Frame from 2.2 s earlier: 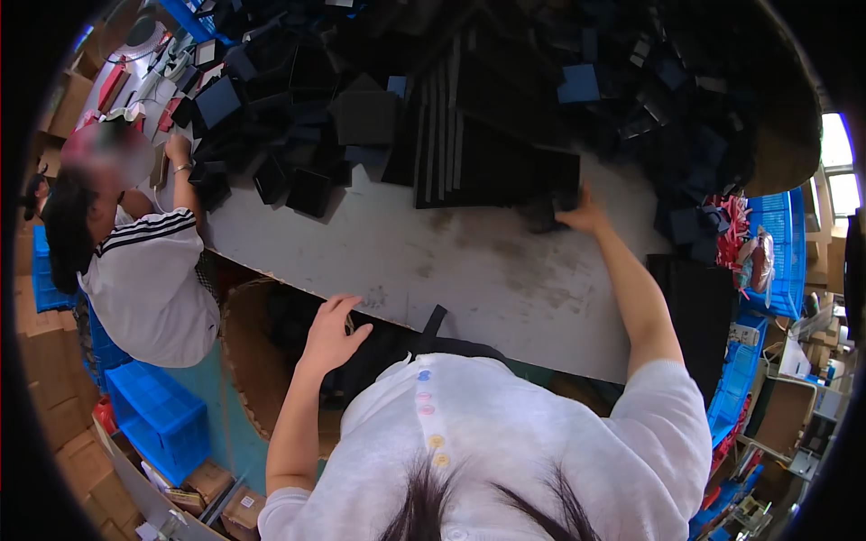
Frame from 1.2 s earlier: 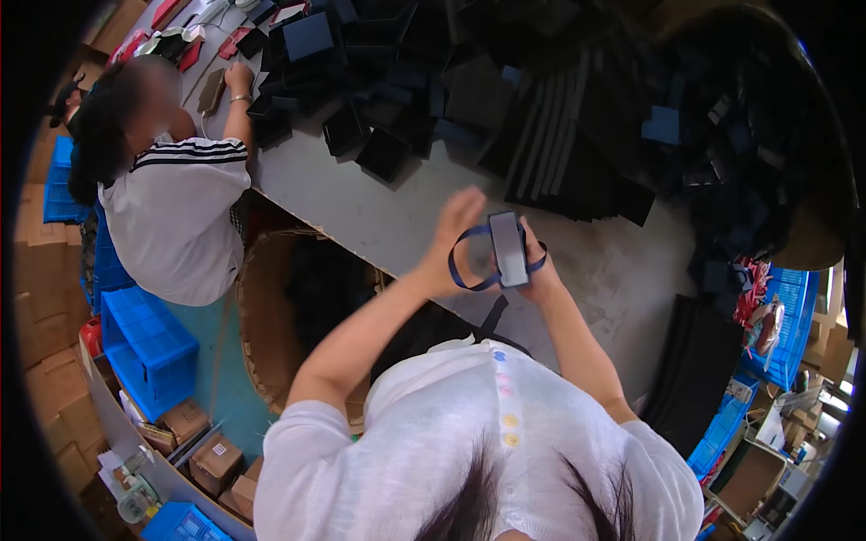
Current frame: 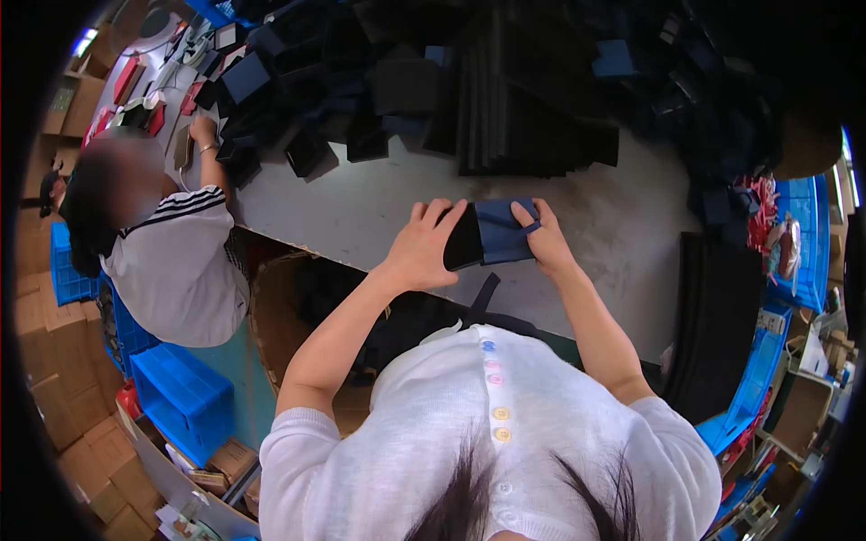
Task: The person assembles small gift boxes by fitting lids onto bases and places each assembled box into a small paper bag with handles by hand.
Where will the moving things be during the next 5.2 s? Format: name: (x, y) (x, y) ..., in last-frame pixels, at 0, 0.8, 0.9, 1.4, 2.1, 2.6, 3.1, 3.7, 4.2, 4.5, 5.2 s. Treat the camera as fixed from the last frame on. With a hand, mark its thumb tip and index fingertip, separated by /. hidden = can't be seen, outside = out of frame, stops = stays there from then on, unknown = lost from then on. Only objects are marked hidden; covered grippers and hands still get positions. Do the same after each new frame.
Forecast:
navy box sleeve with ribbon handles: hidden hidden hidden hidden hidden hidden hidden (602, 229) (456, 204) (426, 228) (397, 208)
left hand: (454, 269)/(467, 203) (363, 279)/(361, 264) (377, 257)/(375, 244) (485, 184)/(488, 175) (399, 259)/(393, 247) (394, 272)/(389, 263) (541, 241)/(536, 226) (560, 218)/(611, 214) (481, 239)/(437, 166) (445, 245)/(404, 198) (438, 232)/(366, 192)
right hand: (519, 201)/(518, 202) (698, 213)/(696, 211) (739, 210)/(740, 216) (747, 207)/(752, 225) (729, 186)/(736, 185) (711, 175)/(724, 178) (682, 222)/(686, 203) (596, 269)/(616, 259) (494, 185)/(499, 147) (422, 179)/(421, 162) (389, 164)/(378, 137)

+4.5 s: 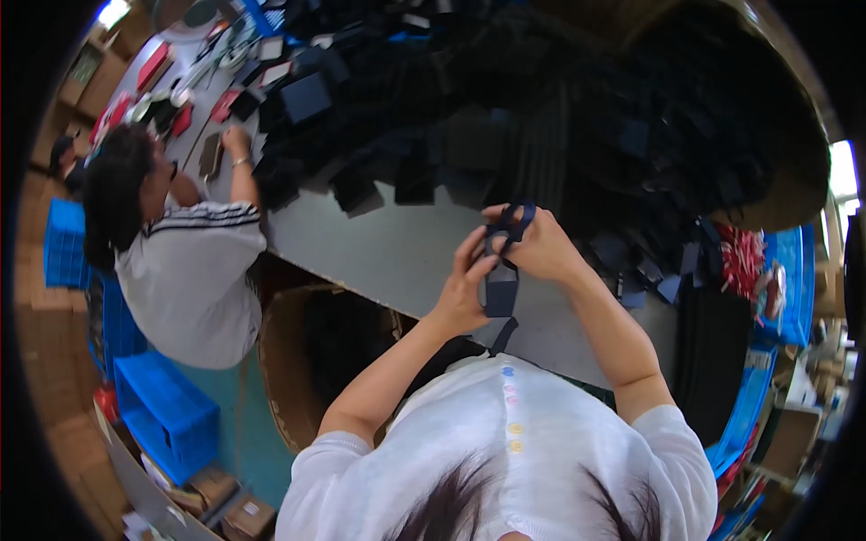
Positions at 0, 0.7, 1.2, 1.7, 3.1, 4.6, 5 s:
navy box sleeve with ribbon handles: (502, 280) (469, 258) (490, 274) (492, 250) (513, 286) hidden hidden
black-lined box tray: (355, 189) (355, 189) (355, 189) (355, 189) (476, 278) hidden hidden
navy box sleeve with ribbon handles: hidden hidden hidden hidden hidden (507, 274) (514, 247)
left hand: (510, 295)/(496, 253) (502, 283)/(445, 240) (508, 288)/(473, 250) (485, 281)/(465, 251) (498, 302)/(490, 232) (525, 306)/(489, 245) (427, 220)/(407, 168)
right hand: (503, 237)/(500, 221) (491, 222)/(480, 196) (487, 216)/(485, 204) (505, 204)/(488, 217) (513, 251)/(513, 256) (533, 244)/(517, 230) (519, 220)/(503, 226)

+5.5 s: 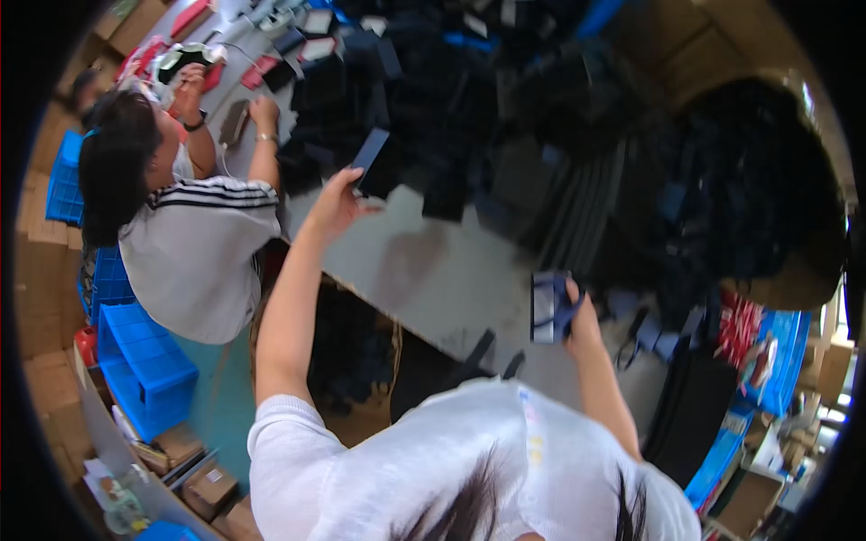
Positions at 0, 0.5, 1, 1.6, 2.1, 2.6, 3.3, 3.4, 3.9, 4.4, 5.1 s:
navy box sleeve with ribbon handles: (552, 306) (535, 313) (554, 324) (512, 341) hidden hidden hidden hidden hidden hidden hidden
black-lined box tray: (377, 164) (432, 285) (510, 320) hidden hidden hidden hidden hidden hidden hidden hidden
navy box sleeve with ribbon handles: (622, 302) (622, 302) (622, 302) (622, 302) (621, 285) (563, 349) (468, 306) (480, 297) (504, 284) (508, 299) (529, 351)
black-lined box tray: hidden hidden hidden hidden hidden (296, 181) (296, 181) (296, 181) (314, 207) (407, 281) hidden
left hand: (365, 174)/(377, 167) (440, 309)/(413, 267) (507, 348)/(509, 286) (514, 343)/(510, 308) outside (513, 404)/(529, 369) (495, 333)/(465, 279) (484, 324)/(463, 263) (350, 211)/(328, 209) (412, 308)/(385, 257) (525, 337)/(522, 299)
right hand: (568, 279)/(553, 274) (559, 288)/(551, 285) (574, 301)/(576, 296) (524, 350)/(529, 319) (617, 299)/(637, 272) (577, 345)/(559, 347) (514, 259)/(500, 258) (499, 266)/(481, 272) (521, 260)/(508, 265) (525, 276)/(522, 276) (529, 342)/(539, 325)

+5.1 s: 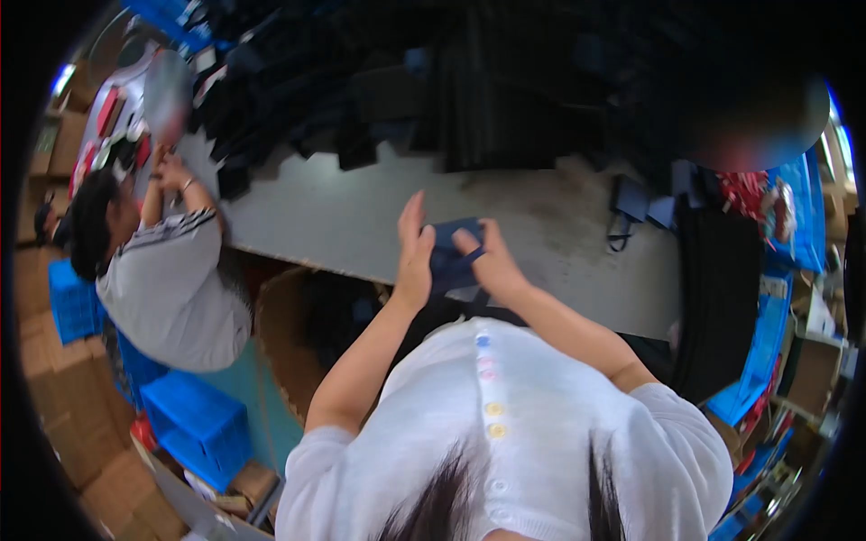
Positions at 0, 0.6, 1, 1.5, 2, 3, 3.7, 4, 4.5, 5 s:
navy box sleeve with ribbon handles: (629, 199) (633, 217) (557, 183) (343, 194) (360, 196) (458, 210) (498, 249) (497, 253) hidden hidden
black-lined box tray: hidden hidden hidden hidden (248, 161) (349, 243) (458, 261) hidden hidden hidden
navy box sleeve with ribbon handles: (662, 211) (662, 211) (662, 211) (662, 211) (662, 211) (662, 211) (662, 211) (662, 211) (655, 202) (543, 257)
left hand: (440, 238)/(427, 200) (446, 289)/(440, 262) (512, 232)/(506, 197) (451, 219)/(386, 168) (263, 157)/(226, 169) (365, 268)/(333, 223) (452, 288)/(452, 224) (471, 247)/(464, 208) (405, 298)/(395, 274) (515, 269)/(521, 217)
right hand: (456, 243)/(471, 224) (611, 207)/(635, 187) (532, 232)/(547, 165) (417, 161)/(412, 141) (423, 157)/(420, 171) (494, 177)/(488, 189) (510, 215)/(510, 214) (473, 254)/(484, 230) (634, 206)/(670, 212) (556, 292)/(564, 220)

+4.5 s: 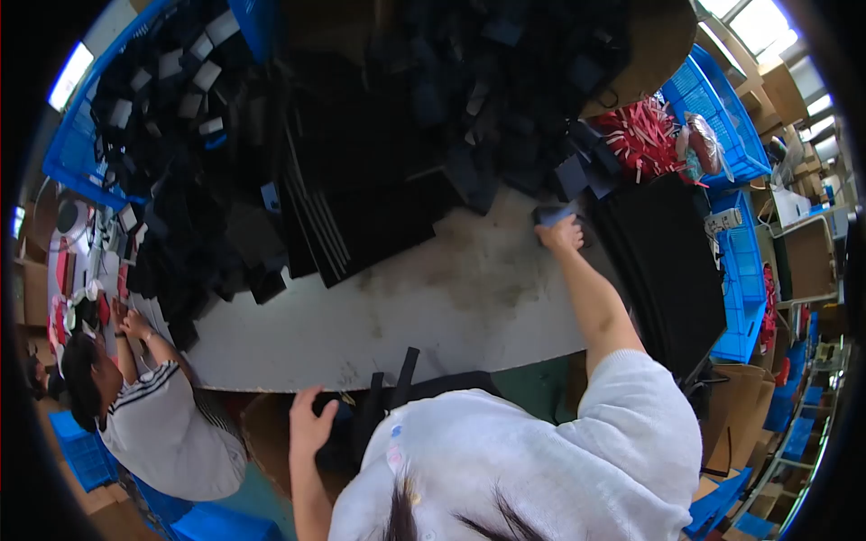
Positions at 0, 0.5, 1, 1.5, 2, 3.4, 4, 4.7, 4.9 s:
navy box sleeve with ribbon handles: (555, 216) (415, 344) (383, 327) (330, 333) (373, 339) (370, 337) hidden hidden hidden
black-lined box tray: hidden hidden hidden hidden (185, 324) (338, 352) hidden hidden hidden
navy box sleeve with ribbon handles: hidden hidden hidden hidden hidden hidden hidden (412, 338) (369, 323)
left hand: (337, 405)/(324, 387) (397, 363)/(400, 308) (397, 359)/(393, 301) (343, 375)/(299, 305) (195, 325)/(166, 327) (329, 371)/(294, 315) (299, 417)/(285, 397) (395, 353)/(407, 307) (399, 360)/(360, 282)
right hand: (536, 230)/(576, 217) (439, 371)/(419, 307) (396, 321)/(400, 314) (360, 307)/(356, 302) (377, 314)/(382, 310) (367, 316)/(374, 302) (532, 194)/(539, 155) (444, 344)/(410, 292) (401, 337)/(375, 278)

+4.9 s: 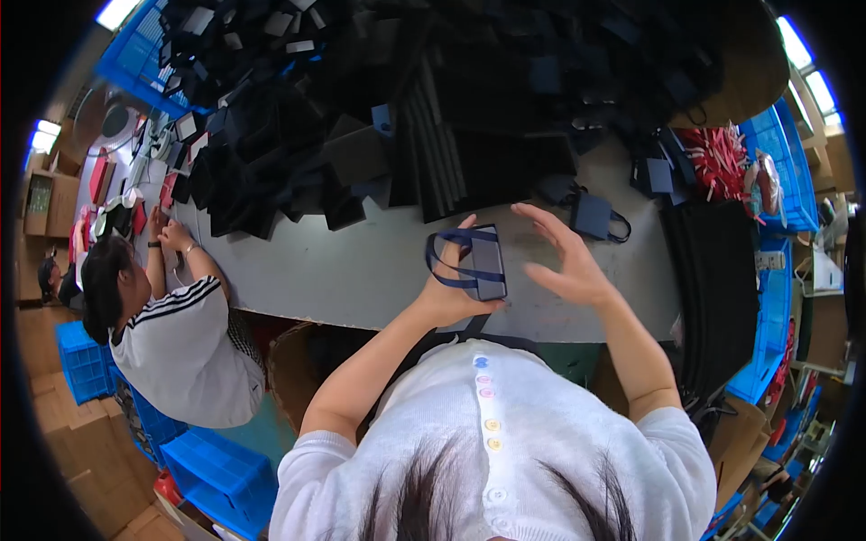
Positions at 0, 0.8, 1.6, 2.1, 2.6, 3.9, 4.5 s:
navy box sleeve with ribbon handles: (483, 262) (455, 248) (433, 263) (465, 266) (457, 274) hidden hidden
black-lined box tray: hidden (227, 217) (336, 296) (349, 302) (405, 289) hidden hidden
navy box sleeve with ribbon handles: (591, 215) (591, 215) (591, 215) (591, 215) (591, 215) (466, 273) (468, 255)
left hand: (506, 306)/(481, 220) (250, 204)/(207, 205) (334, 298)/(302, 283) (348, 321)/(347, 275) (415, 321)/(401, 259) (471, 323)/(466, 257) (412, 299)/(366, 242)
right hand: (526, 281)/(516, 216) (454, 208)/(446, 220) (431, 218)/(422, 230) (472, 231)/(468, 239) (469, 235)/(465, 242) (502, 314)/(483, 248) (420, 225)/(407, 237)

